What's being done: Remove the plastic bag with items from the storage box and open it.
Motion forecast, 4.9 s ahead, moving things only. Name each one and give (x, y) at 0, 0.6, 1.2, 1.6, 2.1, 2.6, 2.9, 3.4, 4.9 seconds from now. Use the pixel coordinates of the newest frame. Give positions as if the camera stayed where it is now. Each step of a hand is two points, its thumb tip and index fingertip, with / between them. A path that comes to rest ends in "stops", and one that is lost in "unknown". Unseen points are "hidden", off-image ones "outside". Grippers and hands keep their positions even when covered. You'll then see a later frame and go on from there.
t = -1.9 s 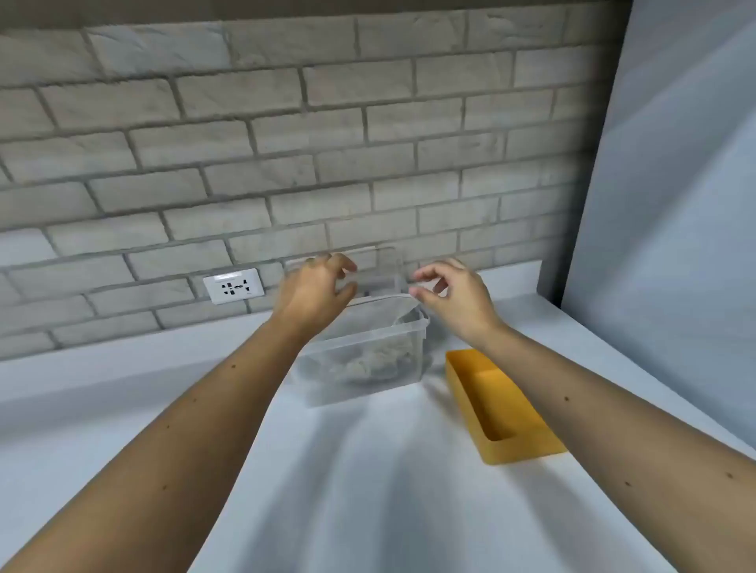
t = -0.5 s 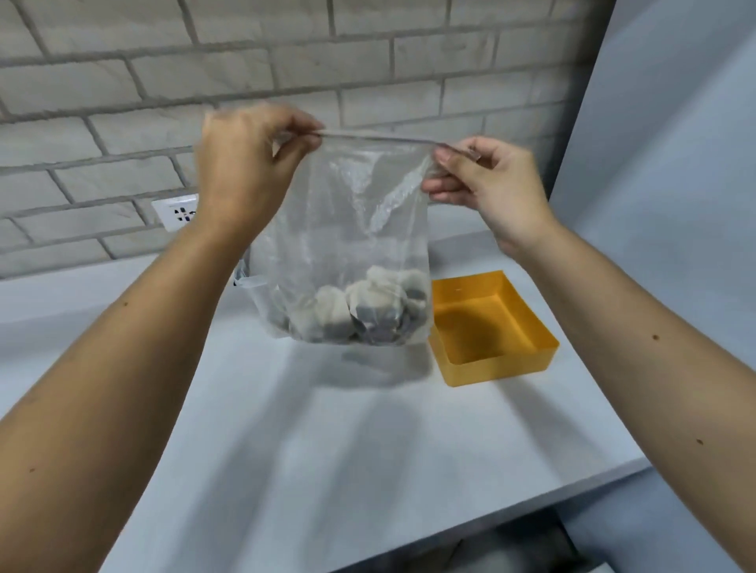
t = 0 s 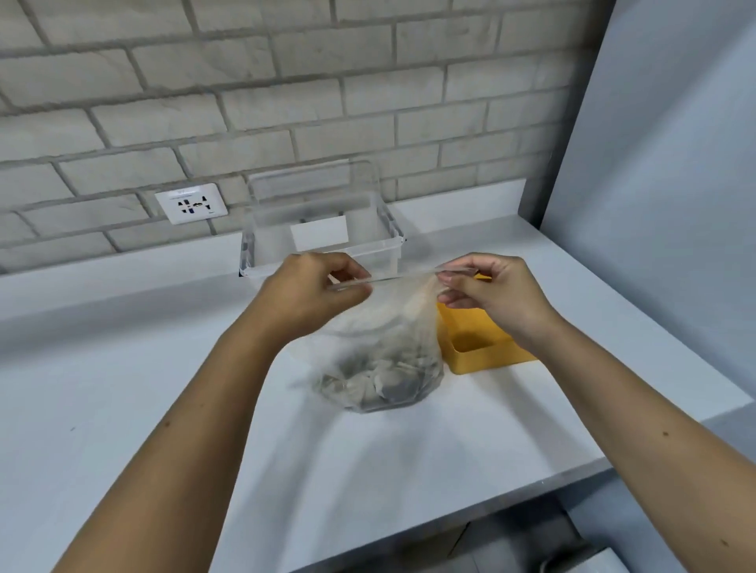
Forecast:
clear zip plastic bag: (376, 348) (388, 360) (392, 362) (400, 358) (390, 348) (386, 358) (383, 351) (383, 346) (384, 345)
left hand: (369, 283)/(368, 284) (425, 287)/(427, 286) (428, 283)/(425, 280) (427, 271)/(426, 276) (388, 273)/(406, 282) (398, 296)/(401, 293) (365, 290)/(375, 299) (365, 284)/(372, 290) (350, 284)/(377, 313)
right hand: (444, 279)/(440, 274) (439, 276)/(470, 271) (436, 275)/(425, 280) (436, 271)/(425, 275) (431, 277)/(416, 282) (414, 287)/(414, 300) (414, 295)/(408, 304) (404, 314)/(395, 319) (436, 283)/(412, 297)

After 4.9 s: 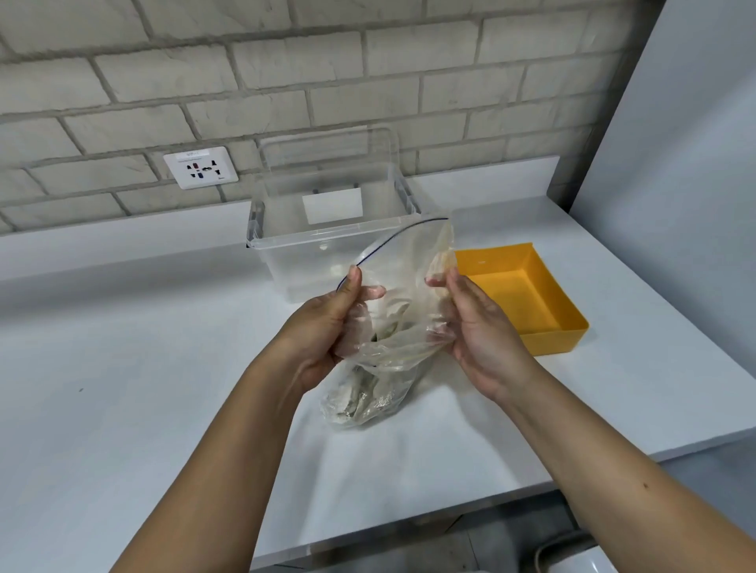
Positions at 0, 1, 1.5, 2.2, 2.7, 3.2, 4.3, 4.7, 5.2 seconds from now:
clear zip plastic bag: (392, 331) (382, 361) (393, 345) (390, 348) (402, 354) (400, 345) (363, 319) (385, 316) (397, 329)
left hand: (360, 264)/(387, 296) (377, 245)/(375, 256) (362, 311)/(326, 329) (329, 310)/(348, 316) (373, 358)/(383, 364) (346, 321)/(365, 336) (324, 346)/(331, 282) (341, 351)/(336, 281) (358, 370)/(341, 299)
right hand: (454, 267)/(426, 280) (397, 321)/(396, 311) (433, 296)/(421, 303) (452, 323)/(440, 318) (434, 308)/(421, 303) (438, 307)/(433, 303) (409, 342)/(394, 272) (441, 310)/(409, 266) (442, 324)/(410, 283)

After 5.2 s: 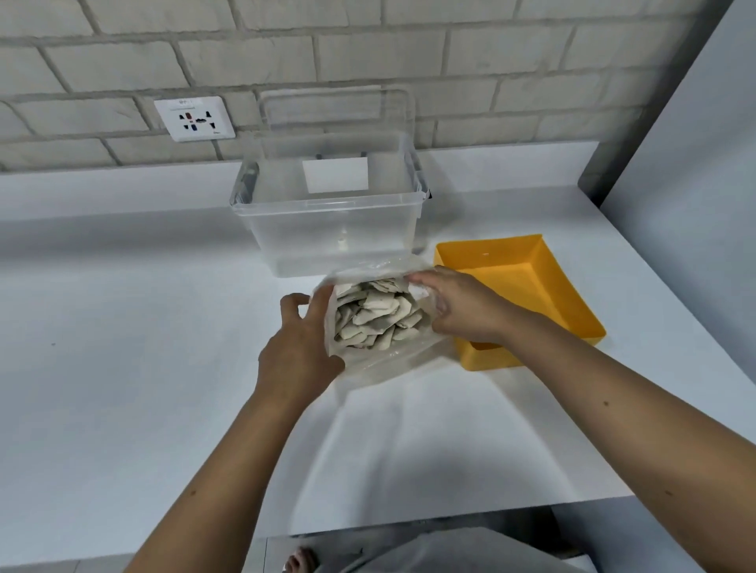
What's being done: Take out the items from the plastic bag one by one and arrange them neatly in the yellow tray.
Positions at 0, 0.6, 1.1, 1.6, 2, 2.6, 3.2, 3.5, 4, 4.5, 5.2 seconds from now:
white tea bag: hidden hidden (372, 312) (382, 304) (368, 302) (367, 294) (339, 297) (349, 296) hidden hidden hidden
white tea bag: hidden hidden hidden hidden hidden hidden hidden (394, 312) (374, 300) (349, 295) hidden
left hand: (335, 360)/(325, 281) (341, 351)/(330, 277) (347, 310)/(356, 299) (377, 324)/(386, 289) (365, 302)/(373, 301) (364, 287)/(370, 296) (329, 296)/(339, 296) (335, 292)/(346, 305) (369, 301)/(376, 309) (336, 298)/(347, 302) (339, 314)/(342, 317)
right hand: (434, 319)/(404, 270) (413, 313)/(400, 275) (384, 312)/(393, 314) (393, 290)/(394, 292) (398, 277)/(390, 267) (377, 290)/(386, 286) (391, 306)/(390, 306) (395, 287)/(398, 294) (375, 287)/(374, 276) (412, 307)/(414, 312) (404, 297)/(393, 303)

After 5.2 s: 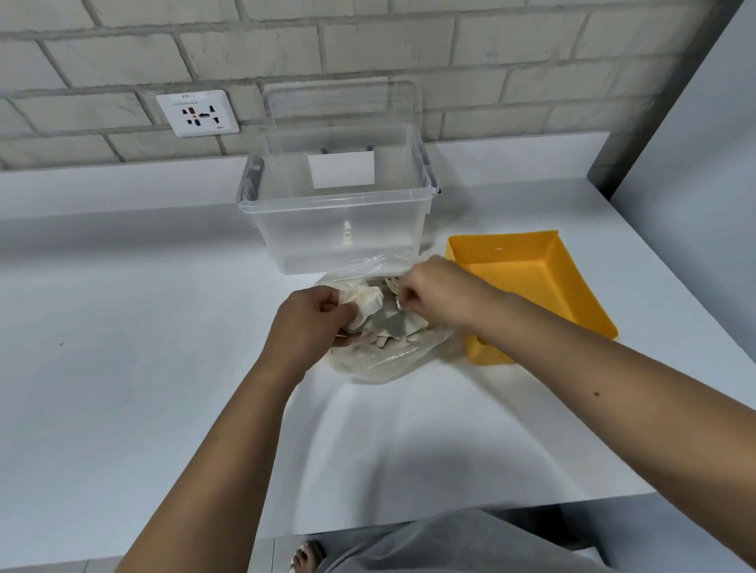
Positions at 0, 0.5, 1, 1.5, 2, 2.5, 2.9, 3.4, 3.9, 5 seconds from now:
white tea bag: hidden hidden hidden hidden hidden hidden hidden (444, 248) (449, 260) (468, 270)
white tea bag: (365, 304) (367, 293) (485, 205) (439, 251) (438, 260) (440, 260) (451, 257) (489, 264) (464, 268) (463, 256)
white tea bag: hidden hidden (514, 257) (475, 261) (466, 260) (468, 246) (474, 229) stops
left hand: (349, 312)/(352, 315) (351, 301)/(353, 308) (474, 210)/(486, 206) (430, 256)/(432, 264) (430, 262)/(436, 269) (433, 262)/(437, 270) (443, 249)/(444, 261) (431, 250)/(438, 258) (435, 266)/(442, 275) (435, 268)/(445, 264)
right hand: (415, 295)/(403, 300) (416, 305)/(419, 308) (519, 245)/(511, 246) (475, 252)/(467, 248) (458, 253)/(460, 246) (461, 230)/(469, 229) (467, 245)/(471, 241) (500, 253)/(500, 250) (462, 245)/(466, 243) (467, 266)/(469, 264)

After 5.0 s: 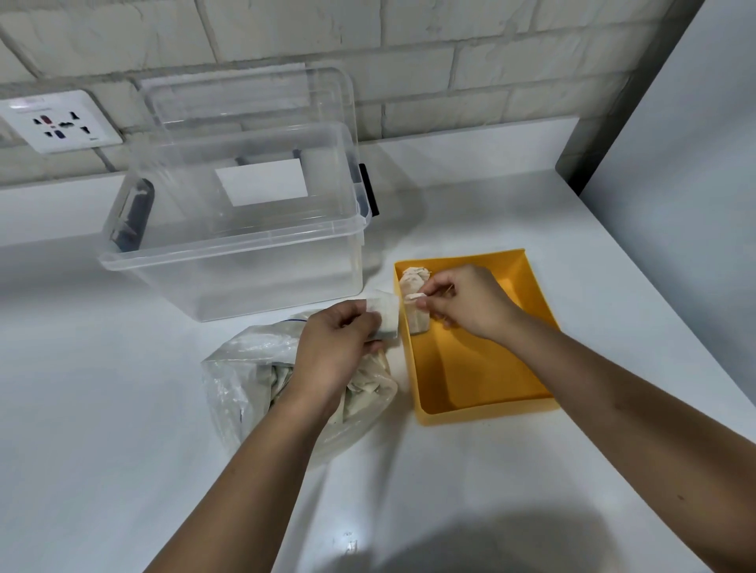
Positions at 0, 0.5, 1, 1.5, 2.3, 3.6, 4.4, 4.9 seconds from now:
white tea bag: (383, 317) (392, 312) (429, 319) (415, 322) stops
white tea bag: hidden hidden hidden hidden hidden hidden (293, 376) (273, 362)
white tea bag: hidden hidden hidden hidden hidden (257, 351) (256, 352) (239, 340)
left hand: (375, 317)/(387, 310) (381, 311)/(382, 308) (367, 294)/(375, 286) (322, 303)/(323, 296) (286, 366)/(292, 365) (256, 363)/(264, 371) (279, 372)/(284, 363) (249, 355)/(258, 354)
right hand: (418, 302)/(421, 298) (413, 281)/(413, 277) (433, 314)/(439, 308) (408, 297)/(420, 286) (327, 399)/(330, 379) (342, 416)/(335, 416) (301, 356)/(304, 350) (334, 392)/(339, 390)

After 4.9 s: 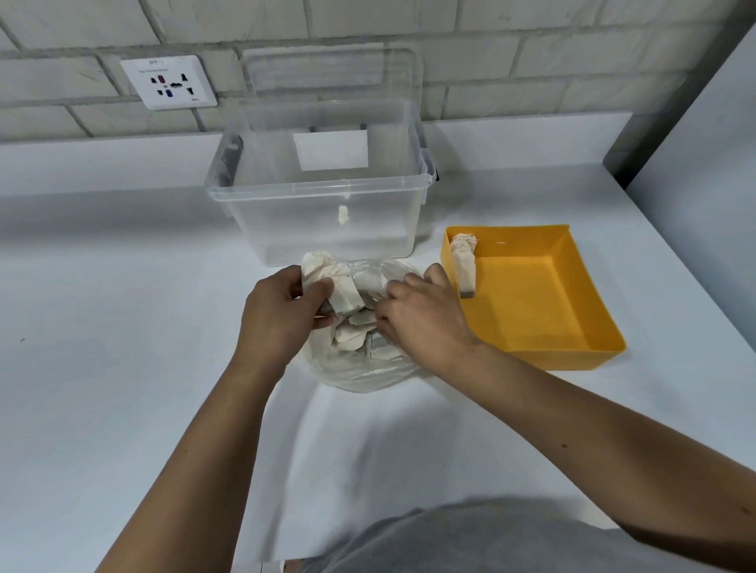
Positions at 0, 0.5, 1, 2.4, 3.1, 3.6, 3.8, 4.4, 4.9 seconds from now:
white tea bag: hidden (472, 268) (469, 288) (464, 268) hidden hidden hidden hidden hidden
white tea bag: (343, 291) (406, 247) (443, 250) (468, 292) (475, 285) (475, 285) hidden hidden hidden
white and gray tea bag: hidden hidden hidden (433, 255) (467, 265) (481, 300) (468, 304) (479, 291) hidden
white tea bag: (317, 268) (381, 217) (425, 222) (416, 231) (445, 241) (427, 247) (429, 249) (469, 231) (473, 303)
left hand: (324, 282)/(330, 283) (384, 230)/(392, 240) (429, 233)/(425, 257) (417, 245)/(427, 251) (454, 254)/(452, 256) (419, 253)/(430, 256) (419, 256)/(432, 257) (454, 235)/(461, 233) (418, 264)/(428, 260)
right hand: (386, 330)/(391, 328) (482, 278)/(482, 269) (469, 296)/(473, 289) (474, 290)/(481, 283) (459, 253)/(469, 248) (487, 300)/(493, 295) (474, 306)/(479, 297) (478, 230)/(479, 229) (477, 301)/(483, 302)

